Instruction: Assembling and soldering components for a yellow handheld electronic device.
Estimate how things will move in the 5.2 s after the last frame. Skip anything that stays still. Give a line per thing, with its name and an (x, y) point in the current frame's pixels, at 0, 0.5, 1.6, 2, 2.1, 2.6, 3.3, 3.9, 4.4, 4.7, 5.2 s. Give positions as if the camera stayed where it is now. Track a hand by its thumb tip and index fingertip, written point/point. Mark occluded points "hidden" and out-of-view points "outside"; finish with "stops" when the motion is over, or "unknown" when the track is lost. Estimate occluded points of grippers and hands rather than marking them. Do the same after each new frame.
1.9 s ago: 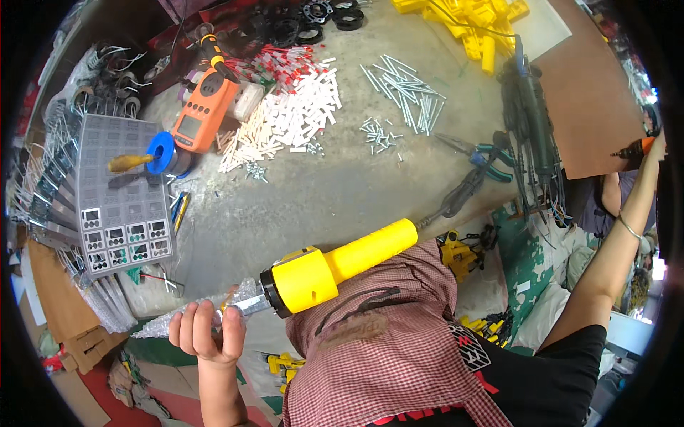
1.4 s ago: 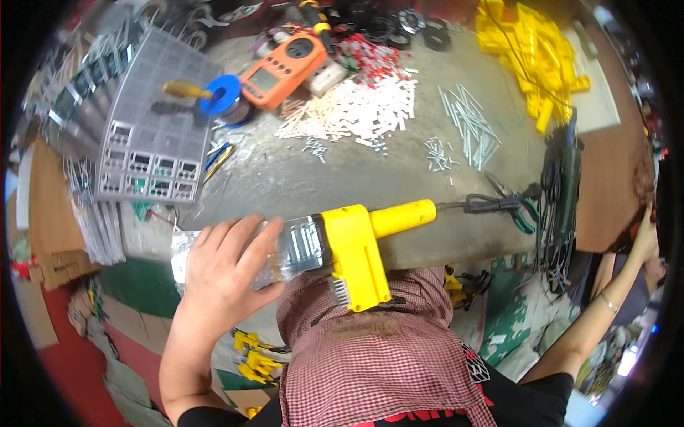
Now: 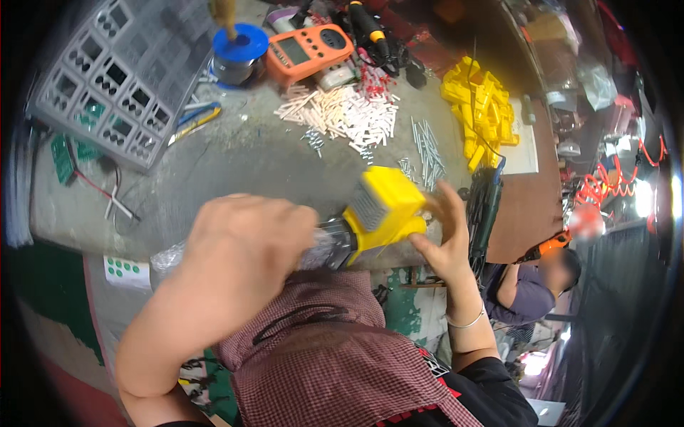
assembled yellow device with black cord and wrapped plate: (379, 213) (305, 228) (164, 388) (130, 367) (133, 365) (119, 382) hidden hidden hidden hidden hidden
bubble-wrapped metal heating plate with white wires: hidden hidden hidden hidden hidden hidden (151, 188) (288, 237) (294, 228) hidden hidden
left hand: (299, 245)/(299, 229) (236, 228)/(237, 221) (176, 406)/(153, 391) (141, 377)/(137, 372) (159, 378)/(155, 373) (88, 320)/(80, 315) (119, 244)/(82, 175) (338, 274)/(349, 212) (330, 264)/(348, 207) (316, 249)/(327, 196) (311, 238)/(332, 190)
right hand: (408, 234)/(433, 185) (420, 218)/(424, 193) (337, 297)/(307, 201) (291, 208)/(283, 207) (295, 209)/(289, 207) (281, 239)/(275, 235) (381, 295)/(375, 286) (404, 192)/(401, 188) (450, 67)/(449, 65) (488, 72)/(485, 67) (469, 83)/(474, 79)

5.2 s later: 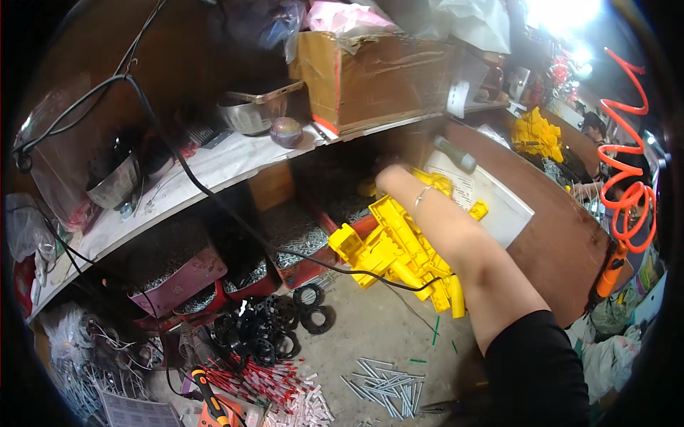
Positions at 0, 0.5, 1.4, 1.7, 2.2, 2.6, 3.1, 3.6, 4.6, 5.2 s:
pile of yellow plastic housings: (401, 246) (411, 248) (400, 271) stops
left hand: outside outside outside outside outside outside outside outside outside/(311, 423) outside/(319, 423)
right hand: (379, 189)/(379, 174) (458, 204)/(461, 201) (378, 205)/(386, 191) (389, 166)/(393, 157) (390, 193)/(383, 180) (390, 191)/(395, 182) (363, 176)/(351, 160) (354, 152)/(350, 143) (360, 240)/(353, 215) (370, 199)/(355, 196)

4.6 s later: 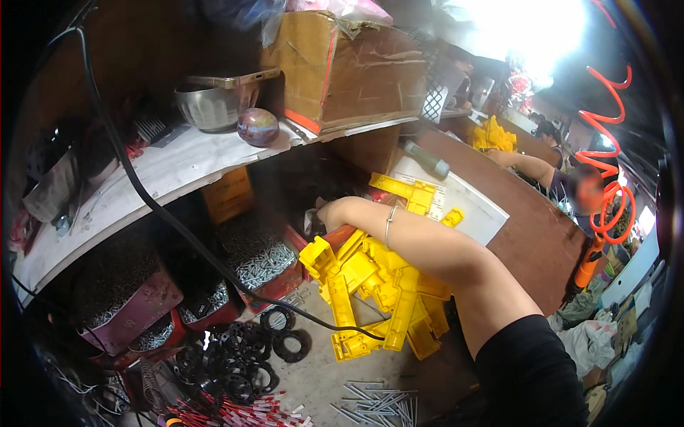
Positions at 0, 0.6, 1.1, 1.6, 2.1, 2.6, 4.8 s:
bunch of black plastic rings: hidden (359, 204) (326, 416) (326, 409) stops
right hand: (332, 250)/(321, 223) (359, 206)/(340, 202) (337, 416)/(309, 402) unknown

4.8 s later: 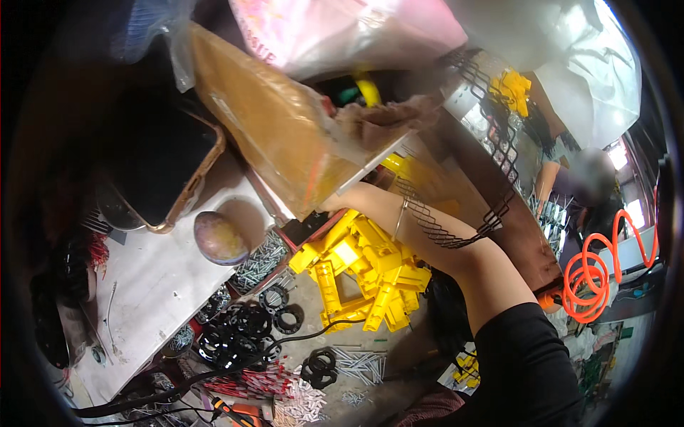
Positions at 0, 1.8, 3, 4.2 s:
bunch of black plastic rings: hidden hidden (349, 307) (299, 383)
right hand: (313, 211)/(318, 205) (312, 217)/(312, 215) (350, 314)/(331, 308) (333, 405)/(328, 392)

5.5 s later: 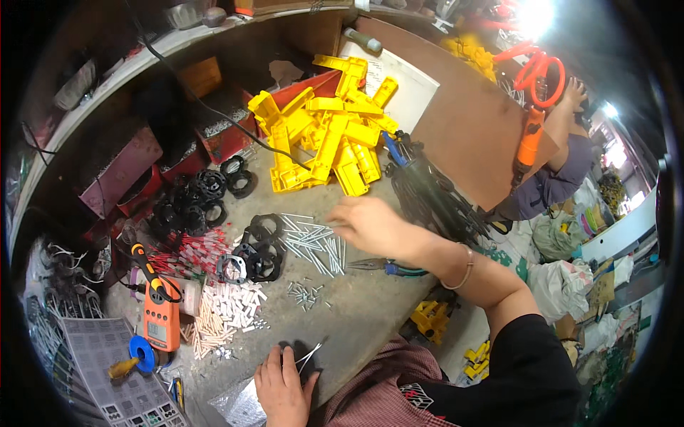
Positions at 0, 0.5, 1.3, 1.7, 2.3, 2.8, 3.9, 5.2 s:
bubble-wrapped metal heating plate with white wires: (256, 393) (274, 385) (274, 385) (274, 385) (274, 385) (274, 385) (274, 385) (259, 407)
single black plastic ring: (286, 354) (284, 374) (284, 374) (284, 374) (284, 374) hidden hidden hidden
yellow plastic housing with handle: (283, 160) (278, 148) (262, 414) (235, 402) (225, 409) (241, 383) (232, 383) (317, 350)
few long silver screws: hidden hidden hidden hidden (299, 218) (281, 360) hidden hidden
left hand: (313, 376)/(285, 347) (296, 381)/(248, 364) outside/(224, 369) outside/(199, 383) outside/(224, 382) (274, 392)/(239, 361) (273, 387)/(240, 364) (326, 384)/(313, 352)
right hand: (334, 230)/(331, 220) (270, 184)/(269, 182) (318, 400)/(304, 389) (310, 211)/(309, 209) (306, 211)/(298, 205) (290, 364)/(279, 351) (299, 375)/(266, 372) (392, 244)/(392, 214)

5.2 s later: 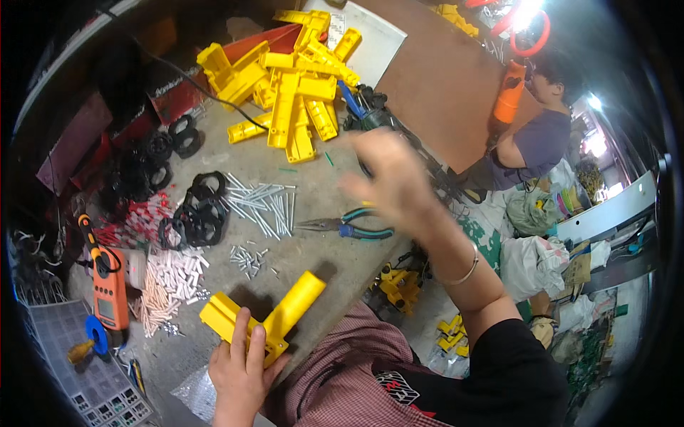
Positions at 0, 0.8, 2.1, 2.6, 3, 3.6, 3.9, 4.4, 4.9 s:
dark green electric screwdriver: (376, 128) (410, 107) (333, 233) (327, 243) (327, 237) (319, 232) (343, 241) (351, 256) (349, 262)
left hand: (282, 361)/(259, 325) (281, 357)/(245, 314) (282, 353)/(242, 313) (275, 374)/(214, 335) (272, 374)/(231, 348) (272, 373)/(234, 353) (269, 370)/(230, 350) (265, 369)/(227, 344) (271, 369)/(230, 344)
right hand: (346, 200)/(346, 165) (423, 99)/(393, 100) (358, 187)/(327, 195) (360, 194)/(325, 196) (349, 191)/(324, 197) (339, 178)/(311, 189) (379, 182)/(339, 187) (390, 207)/(350, 208) (397, 206)/(357, 215)

